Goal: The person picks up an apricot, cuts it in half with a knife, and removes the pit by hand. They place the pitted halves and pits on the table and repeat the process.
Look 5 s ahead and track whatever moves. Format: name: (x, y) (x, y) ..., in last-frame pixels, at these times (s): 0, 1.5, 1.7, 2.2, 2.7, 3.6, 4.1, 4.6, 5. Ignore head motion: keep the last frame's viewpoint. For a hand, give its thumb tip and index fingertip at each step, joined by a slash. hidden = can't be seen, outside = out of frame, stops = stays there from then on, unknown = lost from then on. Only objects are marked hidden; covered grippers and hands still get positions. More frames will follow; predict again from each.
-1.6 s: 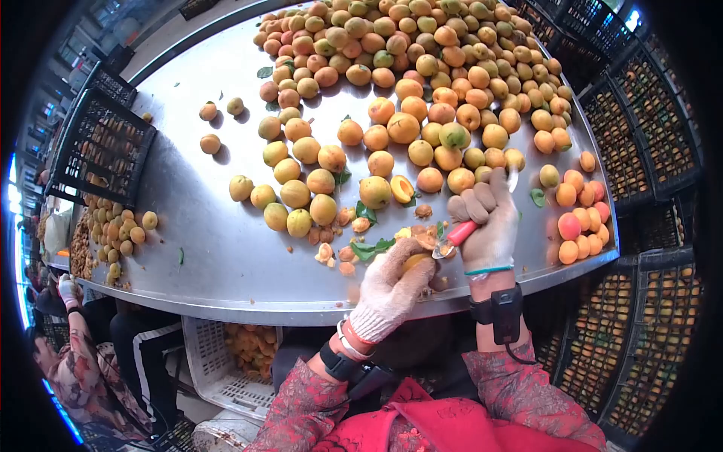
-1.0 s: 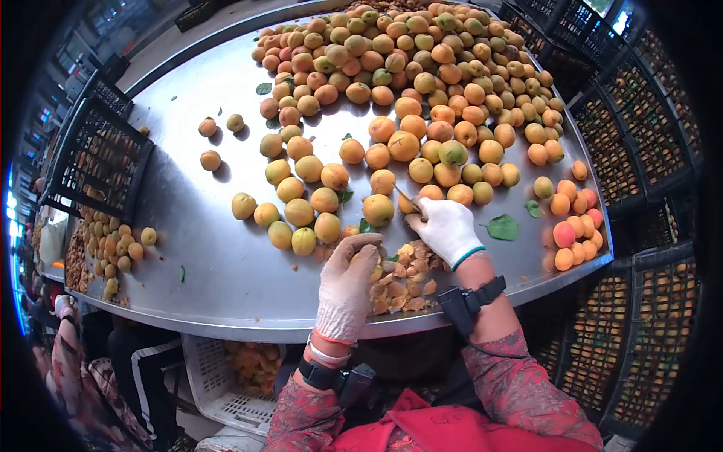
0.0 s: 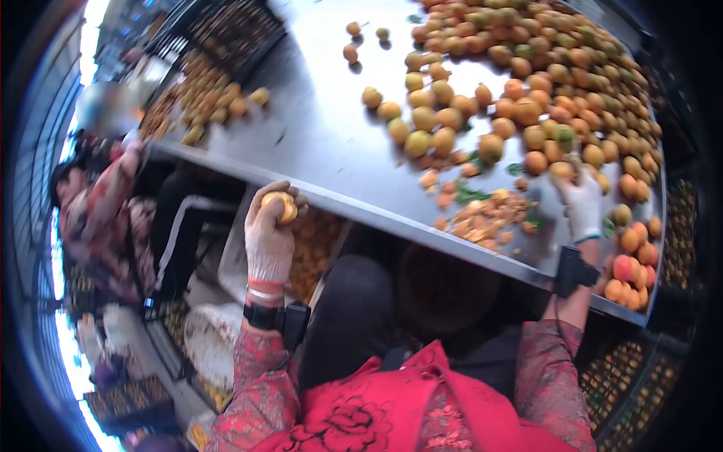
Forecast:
curved knife with red handle: (576, 164) (546, 194) (529, 184) (513, 174) (499, 175) (524, 169) (494, 187) (480, 185) (479, 181)
green and orange apricot: (561, 173) (493, 161) (488, 167) (488, 177) (479, 180) (470, 165) (476, 165) (467, 156) (464, 147)
left hand: (277, 203)/(285, 186) (487, 150)/(499, 153) (473, 149)/(494, 159) (484, 163)/(495, 168) (481, 171)/(485, 172) (444, 138)/(479, 156) (466, 152)/(482, 149) (441, 132)/(480, 142) (445, 133)/(489, 141)
right hand: (555, 174)/(562, 162) (561, 161)/(525, 166) (530, 171)/(514, 163) (498, 191)/(509, 160) (478, 194)/(490, 167) (516, 176)/(502, 190) (477, 201)/(493, 198) (463, 190)/(478, 190) (462, 187)/(476, 186)

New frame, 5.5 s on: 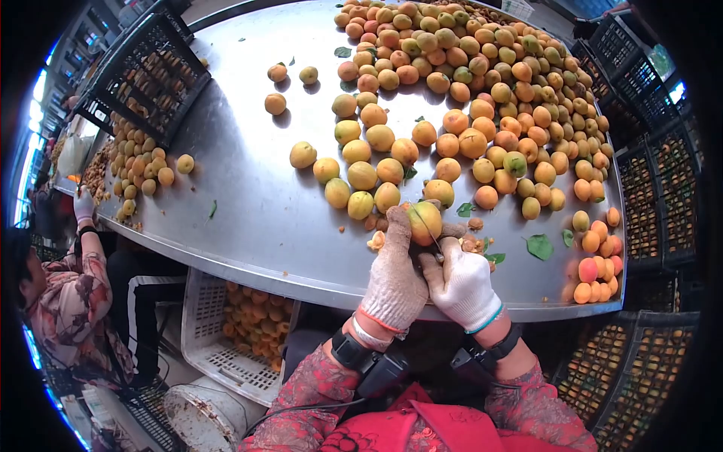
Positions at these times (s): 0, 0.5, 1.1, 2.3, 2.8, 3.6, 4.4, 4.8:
curved knife with red handle: (437, 247) (439, 246) (439, 247) (444, 237) (435, 255) (449, 258) (480, 248) (490, 248)
green and orange apricot: (424, 223) (425, 220) (429, 224) (432, 227) (417, 233) (436, 243) (447, 241) (450, 239)
left hand: (396, 209)/(437, 204) (414, 212)/(449, 210) (401, 211)/(426, 205) (435, 227)/(438, 207) (429, 233)/(432, 217) (441, 247)/(441, 217) (448, 245)/(450, 213) (447, 243)/(448, 221)
right hand: (428, 257)/(439, 254) (427, 257)/(441, 252) (432, 253)/(440, 247) (437, 259)/(448, 254) (421, 279)/(417, 269) (432, 273)/(446, 240) (464, 261)/(451, 224) (479, 241)/(463, 232)

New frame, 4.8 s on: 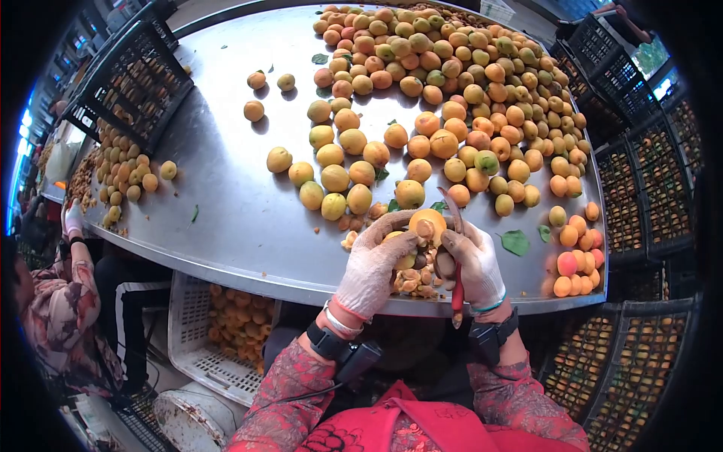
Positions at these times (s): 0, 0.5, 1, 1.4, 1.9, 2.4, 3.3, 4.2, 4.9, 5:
curved knife with red handle: (459, 243) (459, 233) (467, 235) (541, 241) (542, 255) (536, 236) (503, 229) (518, 224) (527, 223) (525, 224)
green and orange apricot: (418, 235) (424, 241) (430, 241) (431, 254) (430, 256) (434, 265) (435, 271) (432, 275) (352, 287) (283, 310)
left hand: (414, 239)/(416, 218) (410, 235)/(421, 226) (443, 263)/(432, 219) (442, 269)/(435, 237) (445, 269)/(437, 233) (447, 274)/(442, 246) (451, 284)/(451, 255) (439, 256)/(447, 253) (358, 273)/(368, 265) (288, 294)/(295, 284)
right hand: (446, 236)/(432, 228) (430, 242)/(435, 224) (445, 230)/(441, 226) (554, 218)/(546, 194) (518, 239)/(531, 209) (511, 213)/(509, 197) (515, 197)/(507, 209) (509, 202)/(497, 203) (514, 209)/(508, 206) (512, 210)/(506, 209)

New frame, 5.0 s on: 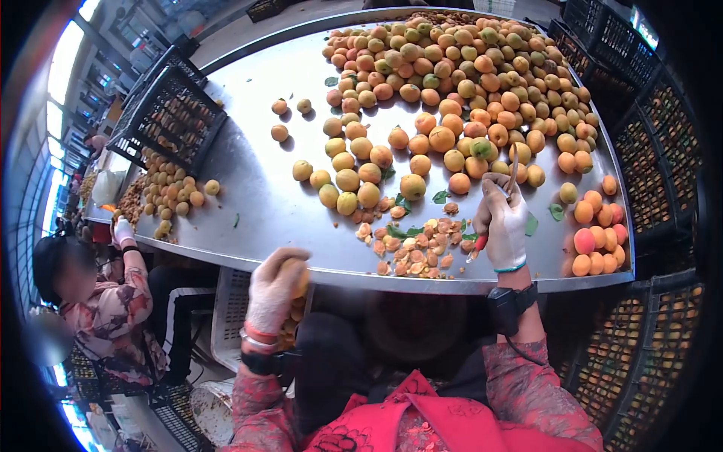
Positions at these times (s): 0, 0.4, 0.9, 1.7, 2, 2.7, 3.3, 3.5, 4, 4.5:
curved knife with red handle: (506, 194) (513, 206) (512, 195) (459, 196) (451, 205) (429, 257) (449, 273) (429, 278) (420, 289) (399, 260)
yellow-green apricot: (412, 186) (412, 186) (421, 189) (409, 200) (399, 216) (414, 256) (401, 250) (410, 266) (404, 277) (383, 263)
left hand: (299, 266)/(306, 260) (324, 241)/(325, 225) (423, 203)/(425, 176) (409, 220)/(407, 178) (412, 237)/(404, 194) (427, 280)/(411, 238) (384, 259)/(408, 222) (403, 297)/(415, 246) (401, 293)/(402, 257) (366, 262)/(379, 243)
right hand: (489, 182)/(486, 183) (498, 192)/(493, 191) (496, 190)/(495, 187) (452, 194)/(440, 197) (423, 223)/(429, 196) (394, 275)/(407, 263) (439, 285)/(438, 263) (405, 294)/(427, 258) (405, 301)/(421, 267) (381, 277)/(393, 258)

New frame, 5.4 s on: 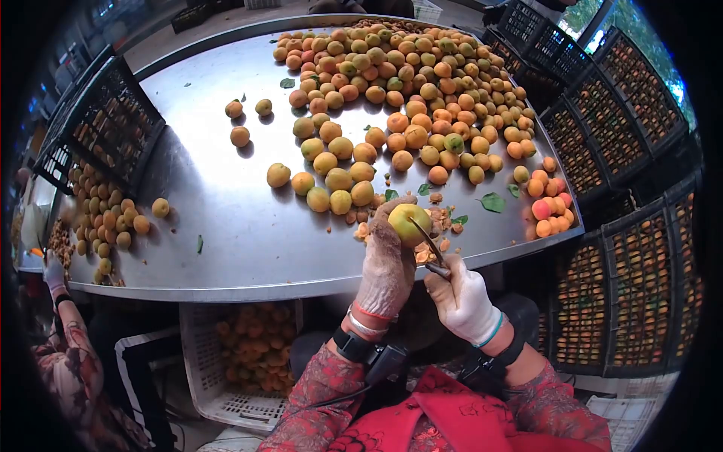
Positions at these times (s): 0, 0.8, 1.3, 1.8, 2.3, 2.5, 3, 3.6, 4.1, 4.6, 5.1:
curved knife with red handle: (435, 252) (431, 257) (432, 257) (433, 254) (437, 256) (428, 257) (431, 259) (437, 257) (430, 256) (426, 267) (433, 270)
yellow-green apricot: (409, 225) (417, 232) (421, 233) (424, 235) (425, 234) (423, 236) (425, 236) (428, 235) (425, 238) (422, 247) (424, 253)
left hand: (370, 222)/(410, 200) (394, 222)/(436, 215) (403, 222)/(430, 214) (409, 226)/(430, 213) (421, 227)/(422, 206) (405, 220)/(431, 213) (412, 223)/(441, 217) (417, 222)/(441, 221) (428, 235)/(431, 216) (422, 235)/(428, 225) (431, 256)/(438, 227)
right hand: (425, 278)/(436, 265) (416, 267)/(426, 249) (419, 267)/(429, 253) (415, 269)/(427, 251) (424, 268)/(433, 248) (420, 265)/(430, 247) (421, 269)/(432, 255) (426, 267)/(435, 256) (422, 268)/(428, 262) (421, 278)/(412, 271) (424, 283)/(405, 282)

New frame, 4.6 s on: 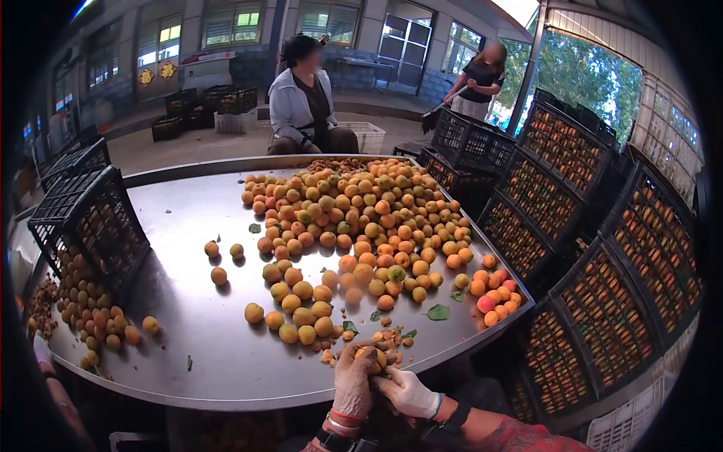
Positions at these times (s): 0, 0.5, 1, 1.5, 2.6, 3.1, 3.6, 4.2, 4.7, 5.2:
curved knife with red handle: (378, 373) (383, 374) (390, 363) (378, 369) (380, 375) (368, 371) (368, 360) (364, 363) (367, 370) (425, 289)
yellow-green apricot: (371, 359) (370, 362) (378, 352) (368, 354) (370, 357) (361, 353) (364, 350) hidden hidden (382, 329)
left hand: (369, 351)/(374, 343) (375, 364)/(378, 344) (381, 356)/(379, 336) (373, 353)/(369, 337) (379, 364)/(369, 342) (367, 362)/(361, 338) (380, 359)/(374, 342) (388, 362)/(384, 350) (397, 370)/(391, 350) (345, 330)/(378, 328)
right hand: (375, 382)/(368, 378) (377, 384)/(363, 386) (382, 380)/(380, 366) (372, 378)/(377, 371) (373, 393)/(373, 394) (360, 395)/(363, 394) (368, 356)/(371, 339) (365, 352)/(379, 348) (368, 365)/(367, 354) (392, 309)/(391, 301)

